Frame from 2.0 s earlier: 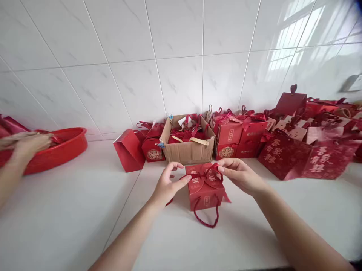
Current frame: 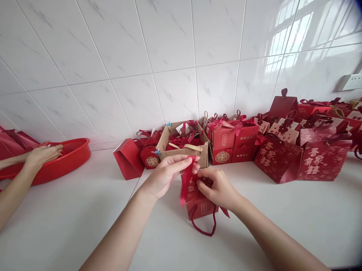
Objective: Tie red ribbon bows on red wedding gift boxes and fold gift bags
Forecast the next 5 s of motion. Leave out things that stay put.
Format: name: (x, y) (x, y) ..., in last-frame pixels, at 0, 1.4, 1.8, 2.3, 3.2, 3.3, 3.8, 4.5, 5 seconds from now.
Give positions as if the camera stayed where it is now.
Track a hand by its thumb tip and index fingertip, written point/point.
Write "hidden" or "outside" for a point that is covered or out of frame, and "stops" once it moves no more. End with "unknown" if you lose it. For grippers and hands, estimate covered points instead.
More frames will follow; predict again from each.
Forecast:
red satin ribbon: (189, 172) (195, 176) (194, 171) (195, 160) (198, 174) stops
left hand: (191, 158)/(198, 163) (194, 176)/(195, 178) (196, 177)/(196, 172) (200, 154)/(195, 144) (197, 181)/(196, 176) (197, 179)/(196, 177) (197, 180)/(195, 181) (197, 178)/(190, 176) (197, 179)/(192, 175)
right hand: (199, 183)/(200, 189) (195, 181)/(194, 184) (194, 181)/(194, 186) (195, 180)/(196, 187) (198, 178)/(197, 188) (197, 178)/(197, 187) (199, 175)/(205, 174) (202, 177)/(198, 177) (198, 185)/(195, 175)

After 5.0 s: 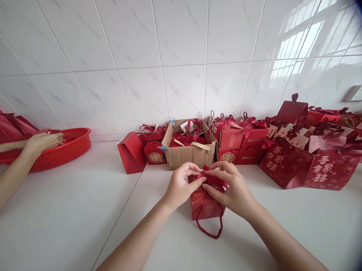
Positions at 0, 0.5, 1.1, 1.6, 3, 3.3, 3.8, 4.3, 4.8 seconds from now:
red gift box with rope handle: (206, 199) (206, 199) (207, 199) (206, 200) (205, 211) (204, 210) (205, 206) stops
red satin ribbon: (205, 174) (202, 177) (203, 175) (202, 178) (206, 194) (204, 192) (203, 195) stops
left hand: (206, 177)/(200, 173) (204, 181)/(204, 174) (202, 177)/(201, 175) (200, 176)/(198, 171) (197, 187)/(206, 189) (196, 187)/(203, 189) (192, 185)/(198, 188) (186, 185)/(190, 189) (196, 188)/(194, 193)
right hand: (207, 183)/(204, 174) (207, 183)/(203, 175) (206, 178)/(206, 183) (204, 179)/(206, 193) (218, 184)/(213, 186) (212, 189)/(208, 188) (217, 184)/(199, 194) (219, 184)/(201, 194) (220, 186)/(200, 199)

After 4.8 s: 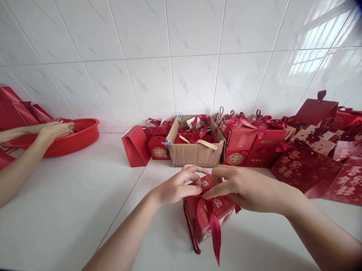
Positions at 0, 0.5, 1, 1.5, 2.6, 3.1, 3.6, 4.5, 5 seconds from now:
red gift box with rope handle: (208, 209) (209, 206) (211, 207) (213, 206) (213, 207) (212, 207) (213, 206) (213, 205) (214, 203)
red satin ribbon: (206, 199) (208, 199) (211, 193) (213, 191) (214, 190) stops
left hand: (200, 190)/(197, 195) (204, 184)/(194, 186) (210, 181)/(191, 184) (213, 190)/(189, 187) (212, 183)/(196, 190) (213, 182)/(191, 188) (213, 178)/(192, 189) (213, 183)/(191, 187) (211, 181)/(191, 186)
right hand: (226, 190)/(203, 202) (234, 193)/(207, 208) (225, 185)/(220, 185) (225, 177)/(221, 178) (214, 175)/(225, 183) (215, 173)/(226, 177) (216, 172)/(228, 176) (217, 170)/(230, 172) (219, 169)/(229, 173)

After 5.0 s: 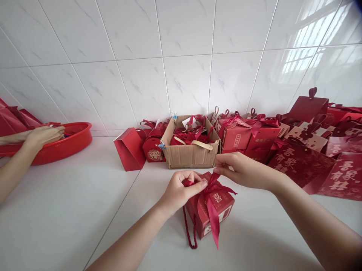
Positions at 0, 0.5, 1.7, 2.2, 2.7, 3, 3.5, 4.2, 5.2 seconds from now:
red gift box with rope handle: (210, 206) (211, 209) (213, 210) (213, 210) (213, 209) (214, 209) (214, 209) (212, 206) (223, 192)
red satin ribbon: (209, 190) (208, 193) (212, 192) (213, 190) (213, 190) (213, 189) (214, 189) (211, 187) (223, 174)
left hand: (206, 183)/(186, 189) (201, 180)/(190, 190) (204, 181)/(189, 194) (212, 184)/(209, 189) (212, 186)/(208, 188) (212, 187)/(208, 188) (211, 188)/(202, 192) (208, 185)/(200, 190) (190, 166)/(194, 168)
right hand: (215, 170)/(224, 174) (205, 191)/(202, 191) (208, 181)/(208, 179) (211, 176)/(223, 183) (215, 189)/(218, 183) (212, 172)/(222, 177) (211, 166)/(222, 167) (212, 164)/(223, 168) (219, 199)/(216, 175)

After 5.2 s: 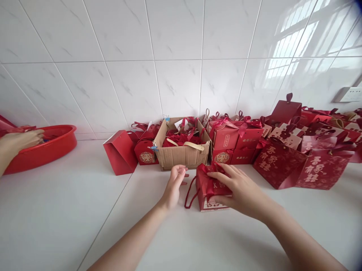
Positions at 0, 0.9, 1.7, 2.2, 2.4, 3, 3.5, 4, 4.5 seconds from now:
red gift box with rope handle: (214, 190) (253, 167) stops
red satin ribbon: (214, 172) (254, 158) stops
red gift bag with window: (120, 153) (120, 153) (72, 140) (194, 190) (201, 195) (209, 223) (206, 226) (209, 221) (213, 200)
left hand: (182, 167)/(186, 169) (149, 157)/(131, 150) (101, 158)/(62, 157) (194, 221)/(195, 185) (176, 184)/(169, 167) (188, 186)/(191, 182) (193, 186)/(193, 182) (193, 186)/(193, 183) (181, 118)/(178, 117)
right hand: (211, 197)/(208, 174) (214, 187)/(201, 173) (207, 187)/(202, 175) (199, 201)/(197, 174) (212, 182)/(206, 174) (213, 184)/(211, 174) (205, 182)/(215, 188) (202, 184)/(198, 192) (207, 172)/(207, 179)

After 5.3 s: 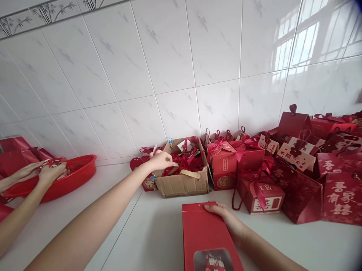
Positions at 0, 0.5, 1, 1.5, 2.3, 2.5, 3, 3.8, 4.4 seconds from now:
red gift bag with window: (208, 239) (211, 246) (219, 238) (208, 216) (175, 235) stops
tan handle strap: (173, 164) (160, 166) (166, 212) (148, 208) (136, 223) (142, 222) outside outside (153, 253)
left hand: (178, 160)/(169, 162) (155, 167)/(150, 170) (160, 202)/(160, 207) (77, 194)/(115, 221) unknown
right hand: (205, 205)/(206, 212) (205, 205)/(206, 210) (214, 199)/(212, 201) (212, 202)/(214, 189) (152, 246)/(146, 228) (158, 229)/(156, 217) (179, 256)/outside outside (179, 210)/(166, 218)

